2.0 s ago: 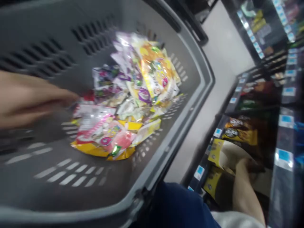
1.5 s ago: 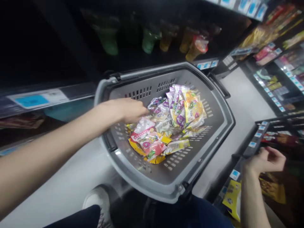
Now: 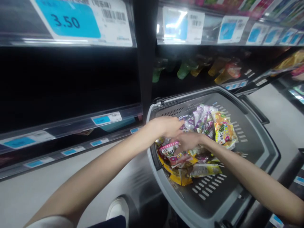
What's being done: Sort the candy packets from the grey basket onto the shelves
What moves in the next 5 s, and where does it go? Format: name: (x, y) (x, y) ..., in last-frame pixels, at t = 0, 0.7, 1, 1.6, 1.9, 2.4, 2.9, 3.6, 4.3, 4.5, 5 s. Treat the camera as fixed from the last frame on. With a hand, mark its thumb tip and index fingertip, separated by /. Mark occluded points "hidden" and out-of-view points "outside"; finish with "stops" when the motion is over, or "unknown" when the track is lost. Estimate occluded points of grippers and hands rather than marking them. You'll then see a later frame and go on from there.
pink peach QQ candy packet: (175, 155) (202, 113) (213, 112) (209, 116) (206, 115) (205, 110) (211, 97) (215, 115) (214, 115) (215, 112) (218, 108)
left hand: (183, 132)/(181, 127) (192, 127)/(195, 95) (202, 131)/(204, 111) (198, 133)/(200, 117) (197, 132)/(202, 115) (195, 123)/(211, 98) (207, 110)/(210, 94) (212, 131)/(205, 143) (209, 134)/(203, 143) (205, 128)/(197, 136) (195, 117)/(212, 99)
right hand: (175, 155)/(173, 149) (215, 95)/(211, 103) (231, 91)/(225, 104) (225, 95)/(222, 108) (220, 94)/(215, 105) (214, 97)/(215, 93) (224, 92)/(216, 93) (230, 91)/(226, 98) (226, 92)/(220, 99) (231, 90)/(222, 98) (232, 89)/(223, 97)

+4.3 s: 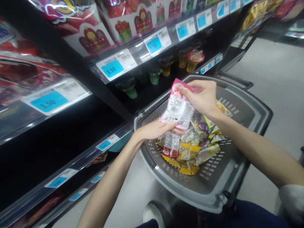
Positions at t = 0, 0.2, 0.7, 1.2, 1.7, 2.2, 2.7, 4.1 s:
pink peach QQ candy packet: (179, 106) (180, 104) (181, 100) (180, 101) (179, 97) (173, 97) (173, 99) (180, 67)
left hand: (180, 124)/(185, 132) (177, 120)/(179, 128) (169, 113)/(171, 95) (168, 117)/(183, 106) (174, 117)/(176, 97) (174, 116)/(169, 100) (173, 118)/(169, 100) (164, 101)/(172, 51)
right hand: (177, 86)/(180, 92) (179, 83)/(182, 90) (180, 82)/(183, 88) (178, 85)/(181, 91) (180, 83)/(175, 85) (180, 85)/(188, 80) (182, 85)/(188, 80) (163, 96)/(172, 83)

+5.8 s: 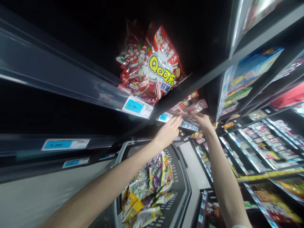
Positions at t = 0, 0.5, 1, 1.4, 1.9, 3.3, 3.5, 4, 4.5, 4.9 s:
yellow pineapple QQ candy packet: (166, 170) (166, 170) (166, 170) (166, 170) (166, 170) (166, 170) (166, 170) (166, 170) (168, 173) (163, 157)
left hand: (175, 135)/(177, 127) (175, 134)/(177, 127) (175, 134)/(177, 127) (175, 135)/(178, 127) (176, 134)/(178, 127) (173, 145)/(174, 143) (171, 145)/(171, 144) (152, 159)/(151, 160) (147, 160)/(145, 160) (151, 166)/(157, 149)
right hand: (190, 112)/(191, 115) (187, 116)/(188, 115) (185, 116)/(185, 114) (184, 116)/(185, 117) (184, 115)/(186, 115) (193, 117)/(192, 116) (193, 115)/(192, 113) (172, 156)/(167, 153) (165, 167)/(163, 163) (172, 158)/(175, 158)

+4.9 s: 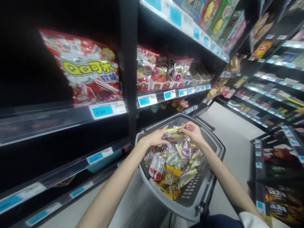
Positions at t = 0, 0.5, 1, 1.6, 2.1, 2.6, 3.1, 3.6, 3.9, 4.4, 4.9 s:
yellow pineapple QQ candy packet: (174, 132) (173, 135) (173, 135) (172, 135) (173, 135) (172, 134) (169, 132) (171, 142) (170, 141) (173, 141) (169, 143)
left hand: (168, 143)/(168, 128) (163, 147)/(168, 130) (162, 147)/(169, 131) (161, 147)/(168, 130) (159, 145)/(168, 129) (162, 149)/(167, 124) (169, 145)/(168, 126) (166, 155)/(173, 144) (164, 158)/(176, 148) (163, 156)/(171, 142) (154, 158)/(156, 153)
right hand: (181, 129)/(186, 128) (181, 127)/(189, 130) (182, 127)/(190, 129) (181, 127)/(189, 129) (181, 128)/(189, 130) (181, 127)/(189, 129) (179, 131)/(187, 132) (173, 138)/(175, 136) (175, 132)/(178, 133) (179, 128)/(182, 132) (174, 131)/(179, 135)

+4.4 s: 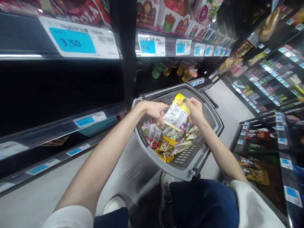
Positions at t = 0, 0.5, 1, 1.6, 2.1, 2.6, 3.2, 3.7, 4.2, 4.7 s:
yellow pineapple QQ candy packet: (177, 113) (173, 114) (173, 115) (171, 115) (171, 115) (172, 113) (176, 106) (171, 102) (172, 101) (182, 111)
left hand: (164, 127)/(172, 115) (153, 128)/(156, 124) (156, 130)/(155, 124) (154, 130)/(154, 125) (153, 129)/(153, 124) (156, 127)/(155, 121) (167, 119)/(174, 102) (163, 115)/(169, 110) (170, 112)/(177, 100) (181, 123)/(187, 99)
right hand: (186, 99)/(187, 105) (181, 102)/(183, 107) (181, 102)/(183, 106) (179, 103)/(181, 107) (179, 104)/(181, 107) (180, 102)/(182, 106) (186, 101)/(183, 102) (188, 99)/(185, 100) (166, 119)/(171, 101) (168, 126)/(175, 101)

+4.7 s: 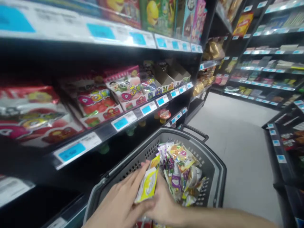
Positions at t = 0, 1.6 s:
left hand: (148, 205)/(150, 163) (100, 127)/(104, 125)

